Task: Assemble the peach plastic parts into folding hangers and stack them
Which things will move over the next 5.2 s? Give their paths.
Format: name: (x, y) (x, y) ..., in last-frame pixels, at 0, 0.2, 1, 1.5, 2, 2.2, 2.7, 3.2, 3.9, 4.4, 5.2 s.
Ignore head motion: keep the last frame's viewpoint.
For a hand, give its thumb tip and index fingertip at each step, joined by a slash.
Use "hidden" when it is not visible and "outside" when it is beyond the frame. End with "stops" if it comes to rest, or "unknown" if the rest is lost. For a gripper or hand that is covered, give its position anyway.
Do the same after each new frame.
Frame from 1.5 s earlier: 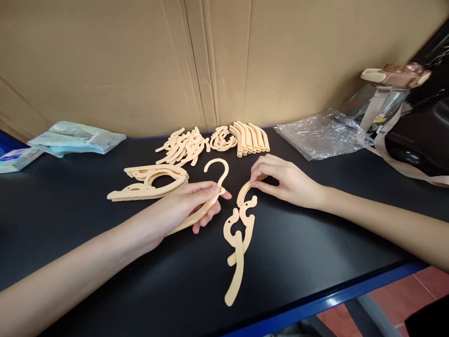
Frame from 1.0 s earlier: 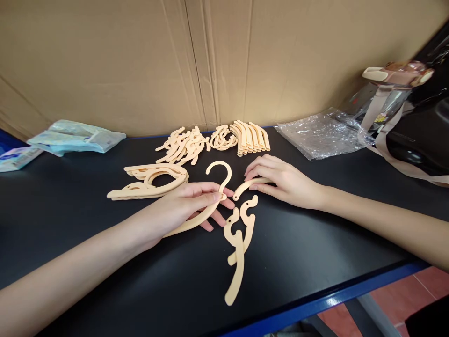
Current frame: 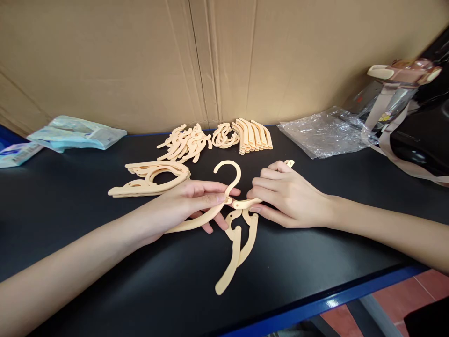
peach hanger arm with hook: (217, 210) (219, 210) (226, 209) (228, 206) (225, 199) (231, 190) (235, 193) (238, 188) (240, 194) (252, 204) (268, 211)
curved peach hanger arm: (260, 198) (259, 196) (263, 196) (264, 198) (264, 189) (267, 179) (273, 172) (274, 173) (276, 173) (284, 168) (278, 179)
notched peach hanger end piece: (235, 254) (234, 250) (230, 247) (231, 246) (231, 246) (231, 246) (231, 246) (231, 246) (230, 245) (215, 216) (209, 202)
notched peach hanger end piece: (252, 232) (252, 232) (252, 232) (252, 232) (252, 232) (252, 232) (252, 232) (252, 232) (252, 232) (261, 245) (266, 251)
left hand: (233, 195)/(242, 195) (234, 196)/(245, 194) (241, 203)/(249, 204) (240, 202)/(248, 194) (240, 193)/(240, 185) (237, 195)/(237, 184) (230, 202)/(239, 188) (212, 195)/(233, 189) (236, 215)/(240, 211) (219, 215)/(235, 206) (228, 208)/(236, 194)
right hand: (250, 206)/(253, 203) (248, 206)/(249, 200) (250, 207)/(255, 198) (251, 208)/(257, 198) (250, 193)/(255, 191) (254, 184)/(259, 184) (258, 172)/(271, 177) (264, 170)/(261, 176) (256, 194)/(249, 190) (254, 216)/(262, 201) (263, 179)/(277, 176)

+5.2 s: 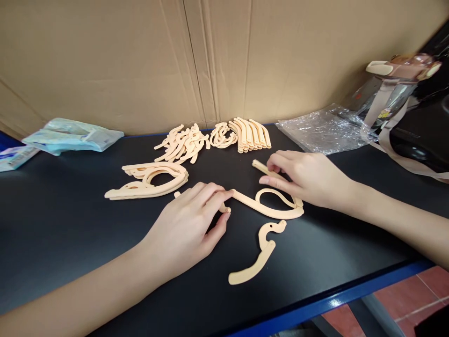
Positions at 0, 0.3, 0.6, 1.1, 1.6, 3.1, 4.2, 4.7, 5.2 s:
peach hanger arm with hook: (267, 211) (257, 202) (264, 194) (262, 204) (264, 211) (259, 219) stops
curved peach hanger arm: (277, 178) (264, 188) (261, 181) (260, 188) (253, 176) (261, 176) (260, 167) stops
notched peach hanger end piece: (207, 203) (213, 205) (213, 205) (216, 207) (216, 206) (214, 224) (214, 229) (202, 231) (202, 232)
left hand: (226, 209)/(234, 195) (224, 207)/(234, 196) (225, 205)/(230, 202) (225, 208)/(237, 199) (226, 207)/(230, 205) (250, 229)/(214, 230) (243, 229)/(216, 235) (246, 232)/(216, 234) (247, 233)/(217, 236)
right hand: (261, 179)/(276, 175) (261, 208)/(249, 193) (260, 202)/(259, 194) (258, 208)/(266, 206) (263, 214)/(266, 213) (260, 232)/(263, 224) (260, 235)/(261, 225) stops

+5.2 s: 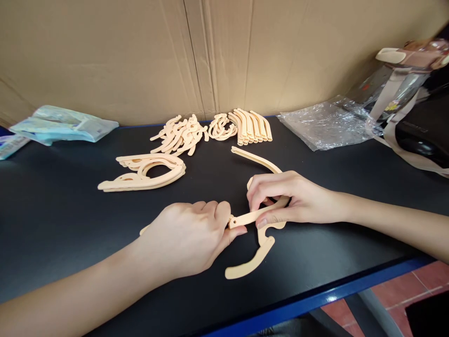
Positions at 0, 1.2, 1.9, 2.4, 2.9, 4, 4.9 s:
peach hanger arm with hook: (259, 214) (263, 222) (261, 227) (256, 220) (243, 214) (246, 207) (230, 199)
curved peach hanger arm: (261, 160) (267, 160) (274, 166) (267, 166) (270, 165) (260, 172) (253, 185)
notched peach hanger end piece: (199, 226) (214, 206) (216, 204) (216, 201) (212, 190) hidden (235, 173)
left hand: (245, 227)/(215, 230) (222, 231)/(229, 231) (223, 221)/(227, 234) (237, 229)/(239, 208) (239, 216)/(234, 171) (218, 204)/(242, 203) (226, 200)/(238, 182)
right hand: (258, 230)/(259, 221) (264, 235)/(251, 214) (261, 181)/(264, 159) (274, 172)/(262, 156) (270, 173)/(257, 169) (261, 184)/(246, 177) (258, 206)/(250, 197)

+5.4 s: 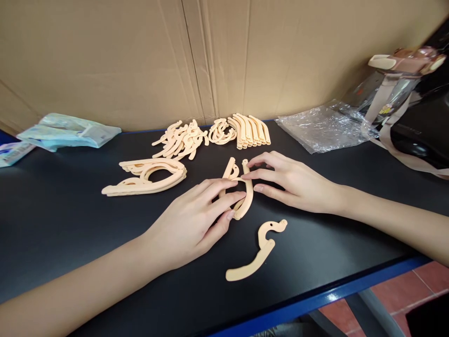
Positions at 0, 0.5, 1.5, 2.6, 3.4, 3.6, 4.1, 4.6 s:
peach hanger arm with hook: (224, 190) (223, 178) (208, 170) (198, 176) (196, 175) stops
curved peach hanger arm: (249, 191) (249, 192) (246, 226) (229, 221) (223, 218) stops
notched peach hanger end piece: (232, 174) (229, 172) (217, 167) (212, 169) (212, 168) (212, 167) stops
notched peach hanger end piece: (265, 249) (265, 249) (284, 253) (283, 214) (275, 213) (274, 211) (275, 213) (277, 221)
left hand: (231, 212)/(245, 199) (236, 211)/(240, 186) (233, 215)/(225, 219) (236, 227)/(241, 230) (240, 223)/(237, 228) (241, 223)/(238, 229) (241, 223)/(235, 229) (240, 222)/(234, 233)
right hand: (258, 190)/(245, 181) (257, 193)/(247, 183) (290, 254)/(294, 265) (281, 229)/(284, 225) (269, 218)/(280, 225) (267, 217)/(278, 224) (267, 219)/(278, 226) (271, 223)/(277, 230)

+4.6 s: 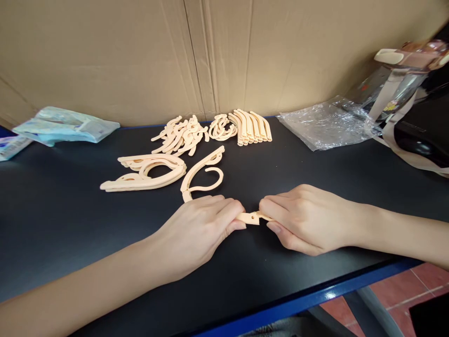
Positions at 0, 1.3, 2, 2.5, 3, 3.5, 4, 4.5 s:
peach hanger arm with hook: (196, 168) (200, 168) (211, 163) (216, 160) (219, 174) (221, 183) (243, 209) (242, 225)
curved peach hanger arm: (224, 215) (227, 221) (236, 226) (238, 229) (245, 219) (247, 203) (267, 189) (249, 189)
notched peach hanger end piece: (211, 160) (215, 161) (222, 155) (224, 155) (234, 165) (237, 175) (237, 192) (230, 213)
notched peach hanger end piece: (277, 218) (268, 202) (253, 211) (250, 222) (259, 206) (253, 186) (260, 188) (235, 194)
left hand: (240, 219)/(233, 229) (238, 230)/(249, 231) (244, 242)/(253, 240) (213, 183)/(226, 169) (211, 183)/(224, 168) (207, 191)/(227, 182) (232, 204)/(235, 178) (251, 237)/(240, 183)
right hand: (271, 220)/(277, 227) (264, 225)/(265, 201) (262, 270)/(259, 227) (263, 267)/(258, 232) (275, 220)/(257, 221) (269, 186)/(257, 183) (267, 177)/(260, 174) (257, 228)/(247, 204)

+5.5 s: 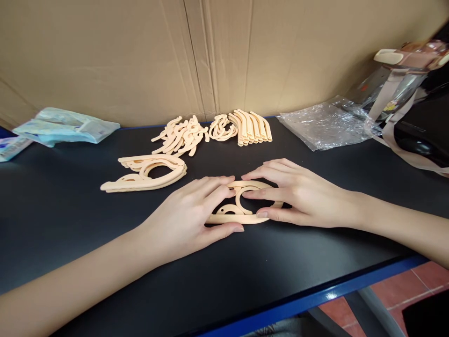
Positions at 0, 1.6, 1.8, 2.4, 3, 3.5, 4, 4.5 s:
peach hanger arm with hook: (243, 219) (140, 160) (145, 168) (153, 177) stops
curved peach hanger arm: (249, 183) (140, 140) (144, 146) (151, 153) stops
notched peach hanger end piece: (233, 209) (128, 157) (129, 164) (136, 173) stops
notched peach hanger end piece: (236, 190) (127, 146) (129, 152) (136, 158) stops
left hand: (241, 225)/(236, 195) (121, 165)/(117, 143) (123, 169)/(118, 147) (140, 170)/(136, 152) (137, 180)/(137, 143) (138, 179)/(136, 142) (136, 180)/(135, 142) (136, 184)/(135, 143)
right hand: (259, 213)/(243, 198) (258, 201)/(245, 186) stops

